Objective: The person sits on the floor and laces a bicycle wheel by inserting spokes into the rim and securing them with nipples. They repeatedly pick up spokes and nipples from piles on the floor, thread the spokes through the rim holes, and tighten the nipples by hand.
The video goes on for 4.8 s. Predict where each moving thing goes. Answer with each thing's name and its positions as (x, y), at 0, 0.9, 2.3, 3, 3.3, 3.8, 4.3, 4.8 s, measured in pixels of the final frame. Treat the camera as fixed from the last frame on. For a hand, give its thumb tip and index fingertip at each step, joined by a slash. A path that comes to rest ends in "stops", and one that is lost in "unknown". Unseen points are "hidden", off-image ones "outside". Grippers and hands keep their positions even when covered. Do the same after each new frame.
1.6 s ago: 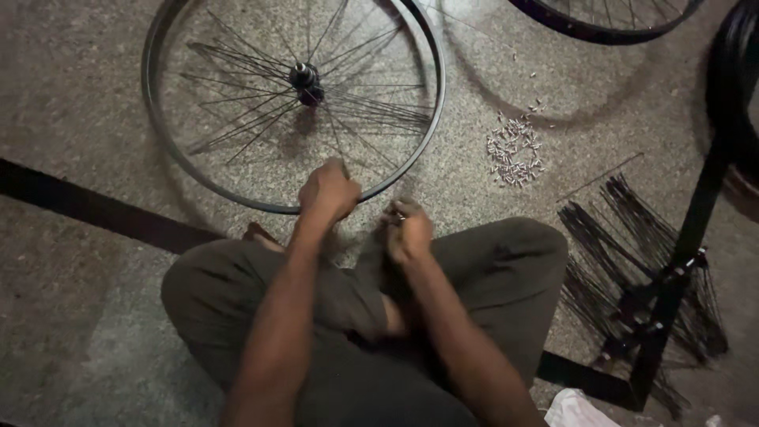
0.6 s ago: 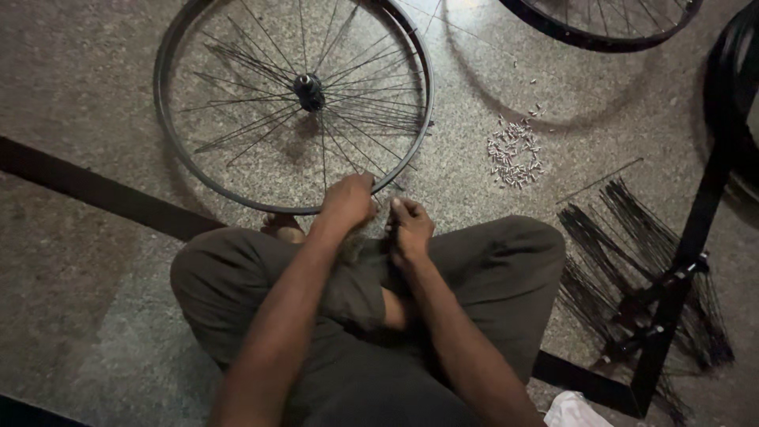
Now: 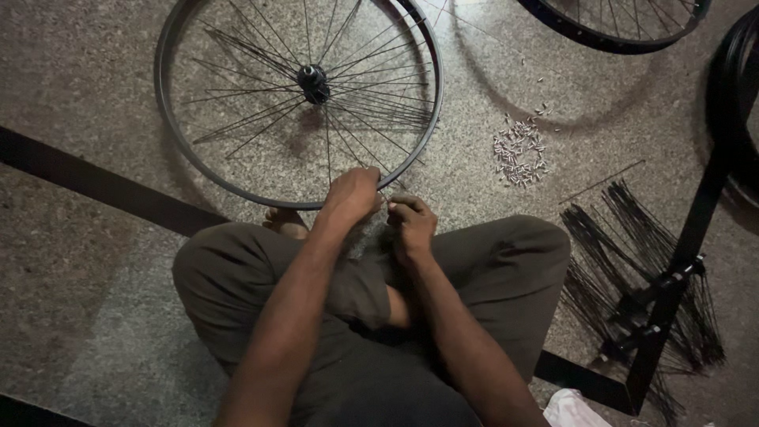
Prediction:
partly laced bicycle wheel: (301, 84) (300, 82) (300, 83) (310, 85) (320, 89) (313, 86) (312, 86) (307, 90)
left hand: (373, 193)/(371, 183) (375, 194)/(371, 183) (370, 192)/(371, 184) (376, 202)/(371, 203) (375, 199)/(362, 196) (371, 114)/(367, 115) (371, 116)/(376, 116) (369, 120)/(371, 116)
right hand: (393, 205)/(392, 199) (394, 194)/(387, 190) (396, 194)/(386, 198) (409, 171)/(413, 165) (381, 147)/(383, 145) (381, 104)/(377, 97) (363, 59)/(362, 60) (406, 158)/(407, 150)

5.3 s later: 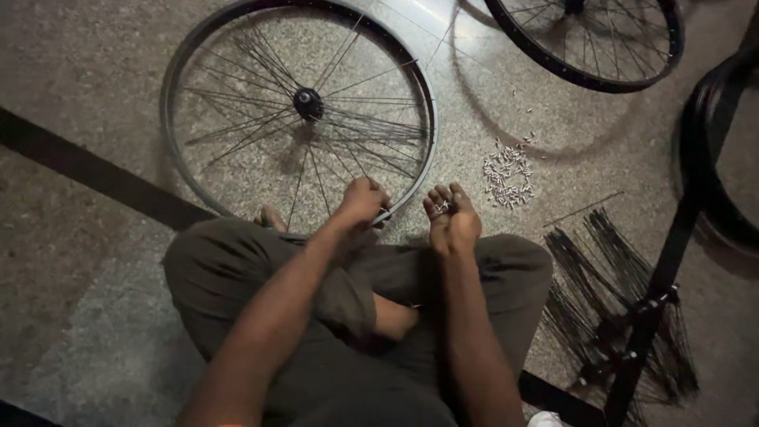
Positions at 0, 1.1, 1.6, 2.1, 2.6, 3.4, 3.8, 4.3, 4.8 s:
handful of silver spoke nipples: (442, 208) hidden hidden hidden hidden hidden (388, 226) (389, 229) (377, 226)
left hand: (387, 196)/(385, 201) (379, 195)/(372, 209) (386, 188)/(380, 196) (383, 193)/(378, 204) (378, 188)/(371, 193) (379, 190)/(374, 196) (381, 189)/(373, 194) (380, 189)/(371, 195) (369, 190)/(365, 190)
right hand: (460, 193)/(453, 187) (419, 191)/(419, 192) (417, 188)/(418, 187) (418, 187)/(418, 187) (384, 218)/(384, 214) (388, 212)/(387, 201) (399, 207)/(390, 211) (394, 208)/(392, 204) (383, 209)/(383, 200)

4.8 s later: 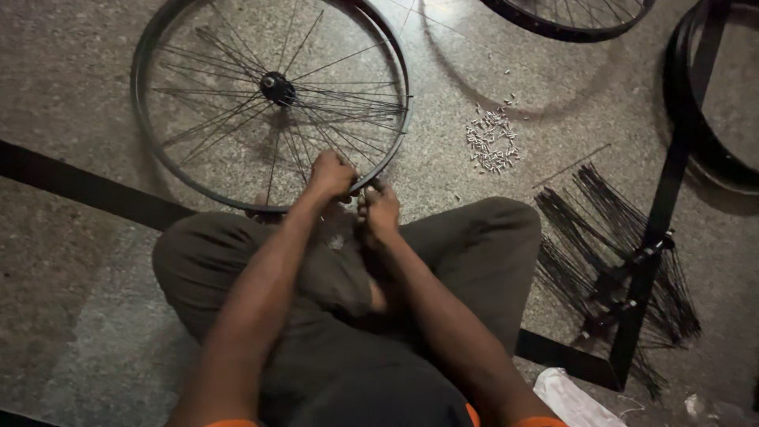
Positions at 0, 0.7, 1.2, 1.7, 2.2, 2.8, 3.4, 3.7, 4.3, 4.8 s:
left hand: (351, 172)/(348, 173) (318, 174)/(295, 147) (349, 159)/(341, 169) (351, 165)/(348, 166) (353, 169)/(347, 171) (350, 170)/(348, 176) (353, 168)/(345, 168) (351, 168)/(345, 171) (351, 173)/(347, 178) (351, 173)/(350, 180)
right hand: (368, 190)/(367, 181) (455, 195)/(461, 188) (460, 194)/(468, 189) (397, 192)/(400, 195) (369, 195)/(369, 191) (371, 193)/(369, 190) (370, 189)/(370, 187) (377, 182)/(369, 187) (375, 183)/(368, 188) (369, 187)/(365, 182)

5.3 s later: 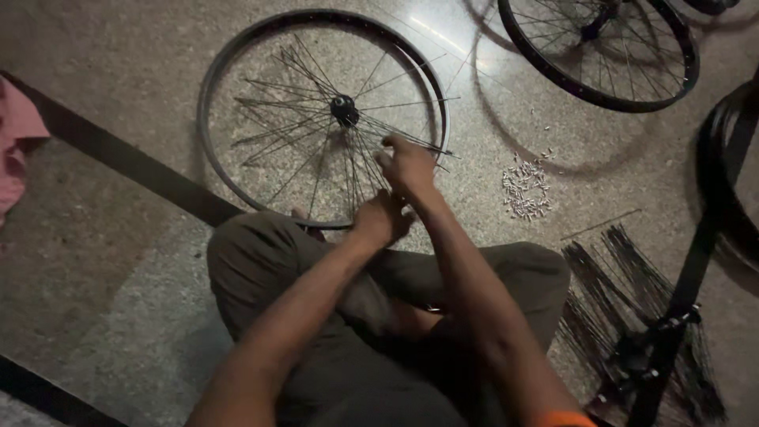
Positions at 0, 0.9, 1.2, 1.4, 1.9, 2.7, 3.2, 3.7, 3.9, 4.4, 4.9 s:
partly laced bicycle wheel: (326, 116) (347, 140) (345, 134) (339, 127) (339, 124) (336, 131) (332, 128) (326, 120) stops
handful of silver spoke nipples: hidden hidden hidden hidden hidden (423, 238) (450, 226) (414, 228) stops
left hand: (410, 212)/(396, 197) (380, 247)/(374, 248) (385, 154)/(387, 170) (377, 148)/(374, 153) (375, 149)/(373, 144) (383, 149)/(388, 148) (399, 218)/(394, 228) (388, 193)/(383, 199) (395, 197)/(388, 202) stops
right hand: (377, 153)/(386, 141) (402, 148)/(403, 150) (400, 149)/(400, 142) (383, 163)/(384, 161) (364, 108)/(364, 114) (414, 217)/(412, 223) (455, 208)/(452, 200) (411, 213)/(410, 209) stops

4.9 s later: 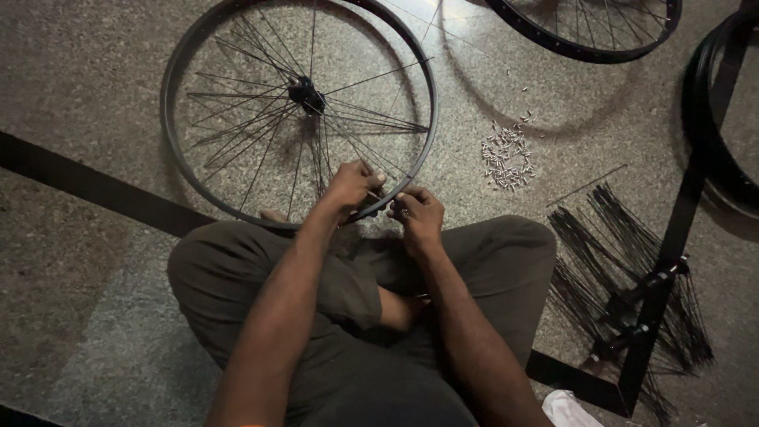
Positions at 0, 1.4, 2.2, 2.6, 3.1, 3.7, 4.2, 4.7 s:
handful of silver spoke nipples: (404, 212) hidden (396, 223) (388, 223) (389, 224) (393, 222) (385, 218) (391, 222)
right hand: (401, 195)/(401, 193) (394, 207)/(393, 204) (391, 206)/(392, 204) (393, 199)/(388, 202) (390, 204)/(394, 197) (396, 202)/(392, 204) (391, 198)/(387, 190) (392, 200)/(392, 195)

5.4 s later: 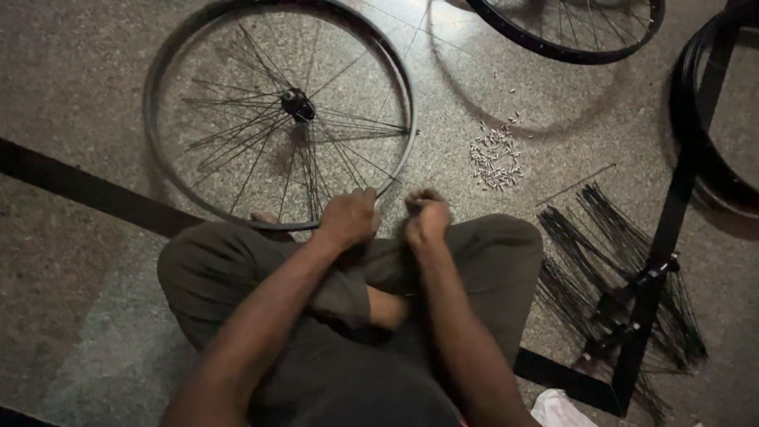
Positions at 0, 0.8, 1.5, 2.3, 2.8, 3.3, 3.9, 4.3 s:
partly laced bicycle wheel: (282, 110) (298, 103) (289, 106) (293, 108) (295, 111) (296, 112) (293, 100) (291, 100)
left hand: (377, 214)/(368, 201) (377, 181)/(371, 189) (374, 187)/(364, 186) (373, 188)/(366, 192) (366, 195)/(361, 199) (362, 197)/(354, 196) (359, 177)/(353, 173) (368, 176)/(362, 184)
right hand: (422, 196)/(429, 187) (412, 181)/(412, 177) (409, 183)/(411, 181) (410, 181)/(412, 178) (414, 179)/(417, 177) (414, 179)/(417, 178) (383, 200)/(384, 197) (377, 204)/(378, 201)

